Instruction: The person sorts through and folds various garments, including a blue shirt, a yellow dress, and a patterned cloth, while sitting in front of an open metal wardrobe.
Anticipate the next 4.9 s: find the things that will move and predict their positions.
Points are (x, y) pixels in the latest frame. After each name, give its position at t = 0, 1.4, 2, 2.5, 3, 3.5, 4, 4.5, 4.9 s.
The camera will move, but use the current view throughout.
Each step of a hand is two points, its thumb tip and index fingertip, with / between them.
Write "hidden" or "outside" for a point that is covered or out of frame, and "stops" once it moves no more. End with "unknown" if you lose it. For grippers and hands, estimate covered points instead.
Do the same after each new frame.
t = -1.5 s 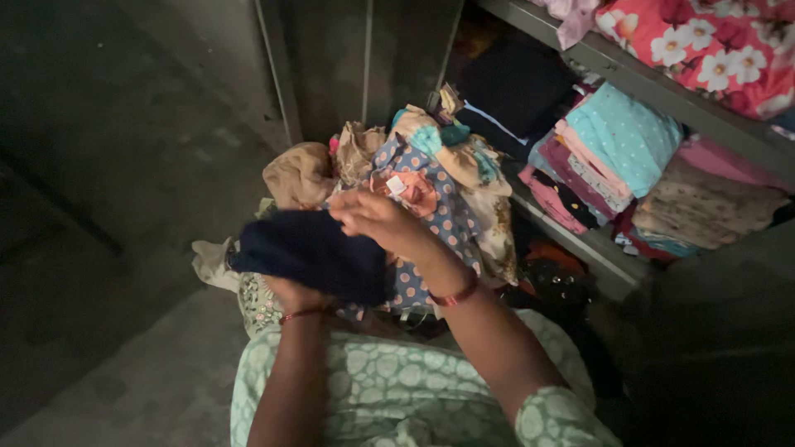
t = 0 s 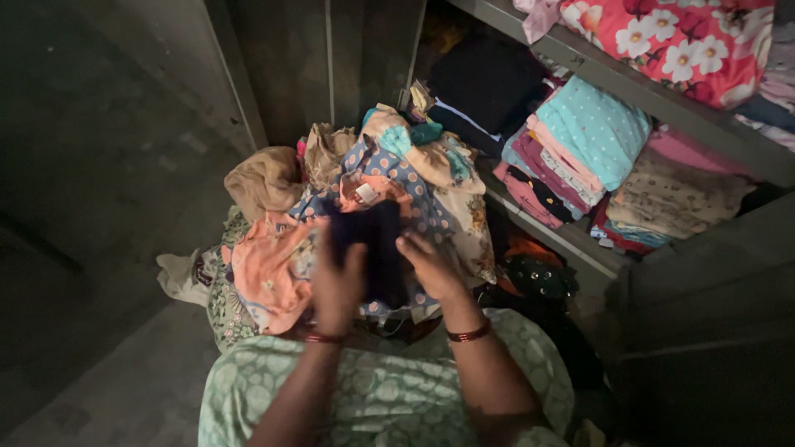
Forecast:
navy blue folded cloth: (370, 252) (434, 227) (366, 250) (366, 250) (381, 250) (395, 251) (406, 240) hidden hidden
blue polka-dot and peach garment: (325, 248) (325, 248) (328, 266) (362, 274) (374, 267) (371, 264) (370, 264) (358, 266) (369, 265)
left hand: (359, 248)/(329, 227) (282, 271)/(247, 282) (278, 277)/(232, 274) (296, 279)/(257, 258) (376, 232)/(357, 211) (296, 248)/(278, 239) (314, 250)/(298, 236) (297, 266)/(307, 264) (306, 265)/(335, 256)
right hand: (403, 240)/(400, 236) (448, 227)/(445, 202) (386, 242)/(388, 216) (368, 255)/(371, 222) (404, 236)/(400, 222) (407, 231)/(403, 231) (360, 266)/(383, 214) (383, 249)/(387, 214) (400, 239)/(402, 208)

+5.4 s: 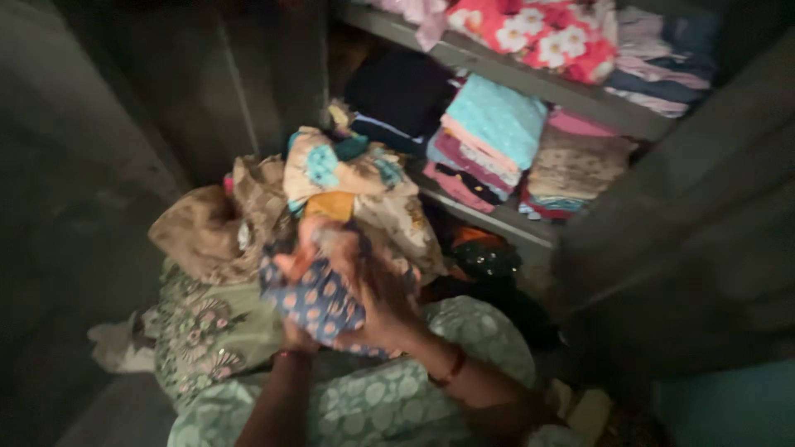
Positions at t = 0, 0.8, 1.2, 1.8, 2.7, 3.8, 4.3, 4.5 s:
blue polka-dot and peach garment: (333, 288) (446, 339) (510, 341) (546, 213) (544, 10) outside (528, 5) (528, 5)
teal and peach floral dress: (342, 170) (342, 170) (342, 170) (342, 170) (342, 170) (342, 170) (342, 170) (325, 178)
left hand: (299, 279)/(327, 269) (438, 300)/(406, 300) (503, 286)/(450, 277) (460, 309)/(445, 257) (366, 241)/(355, 230) (318, 245)/(309, 237) (296, 292)/(289, 285) (291, 295)/(286, 288)
right hand: (335, 339)/(356, 256) (425, 437)/(444, 364) (465, 418)/(511, 366) (604, 280)/(561, 228) (537, 9)/outside outside (392, 150)/(393, 150) (365, 200)/(374, 182)

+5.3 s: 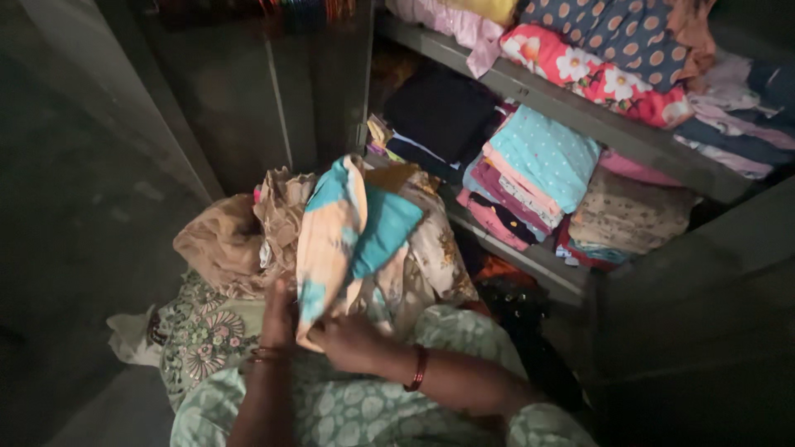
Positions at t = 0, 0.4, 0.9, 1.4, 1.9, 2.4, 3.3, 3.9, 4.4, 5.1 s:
teal and peach floral dress: (335, 255) (334, 252) (307, 277) (258, 291) (278, 287) (264, 283) (338, 276) (319, 285) (324, 288) (321, 295)
small teal folded cloth: (385, 230) (385, 230) (367, 238) (351, 231) (472, 191) (496, 281) stops
left hand: (281, 284)/(294, 274) (305, 290)/(291, 279) (282, 284)/(258, 256) (199, 289)/(195, 292) (187, 282)/(189, 283) (119, 305)/(101, 290) (213, 293)/(213, 286) (163, 314)/(163, 307) (151, 324)/(169, 308) (201, 298)/(180, 285)
right hand: (330, 346)/(321, 340) (330, 366)/(326, 360) (339, 298)/(341, 267) (379, 261)/(380, 228) (461, 220)/(481, 201) (380, 262)/(391, 229) (457, 188)/(467, 169) (412, 222)/(423, 199) (411, 221)/(423, 200) (389, 237)/(388, 220)

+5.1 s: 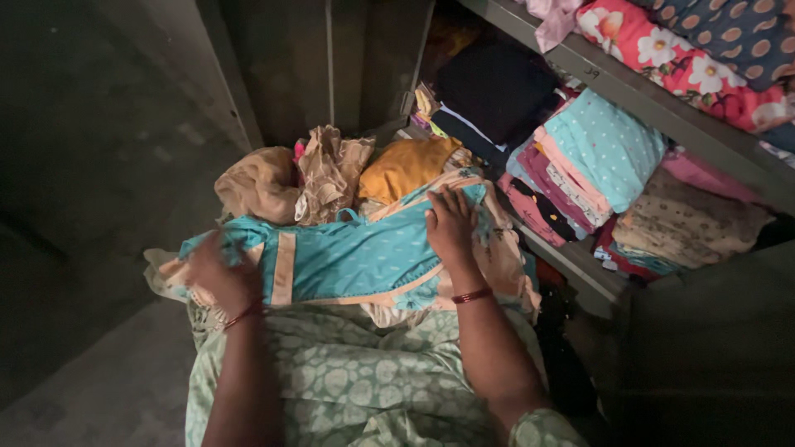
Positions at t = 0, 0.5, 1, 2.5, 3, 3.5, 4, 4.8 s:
left hand: (239, 247)/(220, 231) (307, 233)/(304, 227) (306, 240)/(302, 230) (349, 273)/(332, 238) (214, 249)/(191, 260) (195, 242)/(165, 226) (194, 256)/(185, 265) (156, 233)/(170, 221)
right hand: (429, 212)/(429, 195) (413, 217)/(409, 210) (401, 225)/(404, 203) (417, 249)/(422, 213) (383, 242)/(385, 210) stops

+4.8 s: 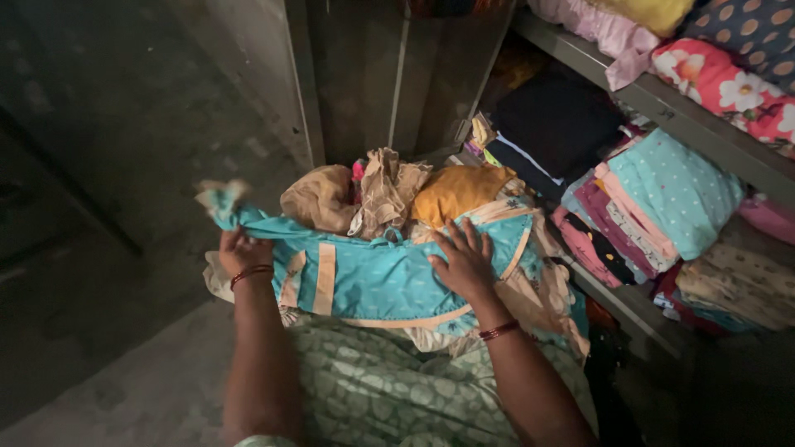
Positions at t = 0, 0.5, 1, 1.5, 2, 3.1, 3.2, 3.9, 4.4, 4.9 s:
teal and peach floral dress: (391, 279) (393, 280) (408, 274) (446, 271) (435, 267) (437, 273) (438, 274) (430, 278) stops
left hand: (224, 230)/(236, 221) (190, 257)/(211, 233) (364, 276)/(373, 278) (404, 320)/(409, 314) (273, 252)/(243, 266) (301, 254)/(289, 251) (300, 254)/(286, 260) (339, 287)/(311, 251) (283, 260)/(263, 257) (278, 270)/(271, 270)
right hand: (431, 258)/(435, 233) (430, 259)/(435, 234) (429, 258)/(437, 237) (364, 276)/(349, 256) (387, 270)/(374, 249) (377, 306)/(365, 301) (387, 307)/(376, 305) (376, 320)/(365, 300) (380, 330)/(364, 301) (380, 328)/(363, 299)

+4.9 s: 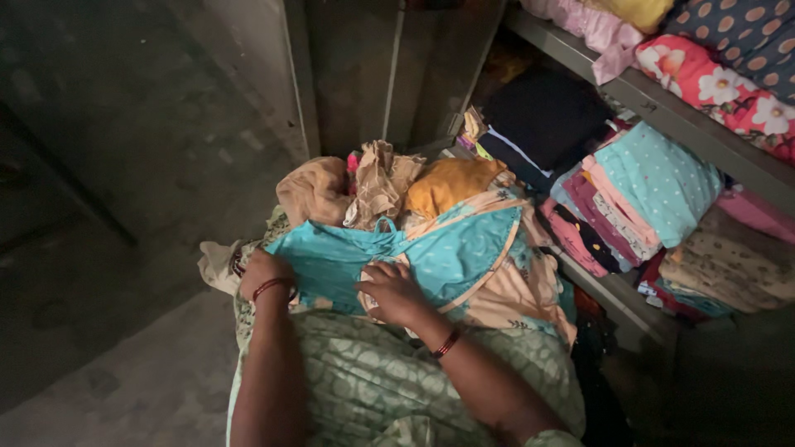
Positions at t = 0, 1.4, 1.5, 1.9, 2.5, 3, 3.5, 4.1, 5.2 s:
teal and peach floral dress: (420, 264) (456, 253) (460, 249) (436, 246) (423, 241) (445, 258) (420, 258) (406, 250) (410, 252)
left hand: (272, 258)/(265, 259) (389, 258)/(381, 234) (375, 265)/(349, 235) (368, 283)/(339, 239) (347, 263)/(319, 233) (404, 300)/(367, 243) (362, 256)/(348, 243) (337, 241)/(322, 222) (425, 307)/(418, 256)
right hand: (373, 314)/(356, 286) (398, 246)/(381, 234) (421, 234)/(397, 223) (383, 224)/(354, 210) (389, 266)/(391, 237) (518, 251)/(520, 244) (453, 259)/(481, 235) (484, 226)/(502, 212) (512, 227)/(511, 209)

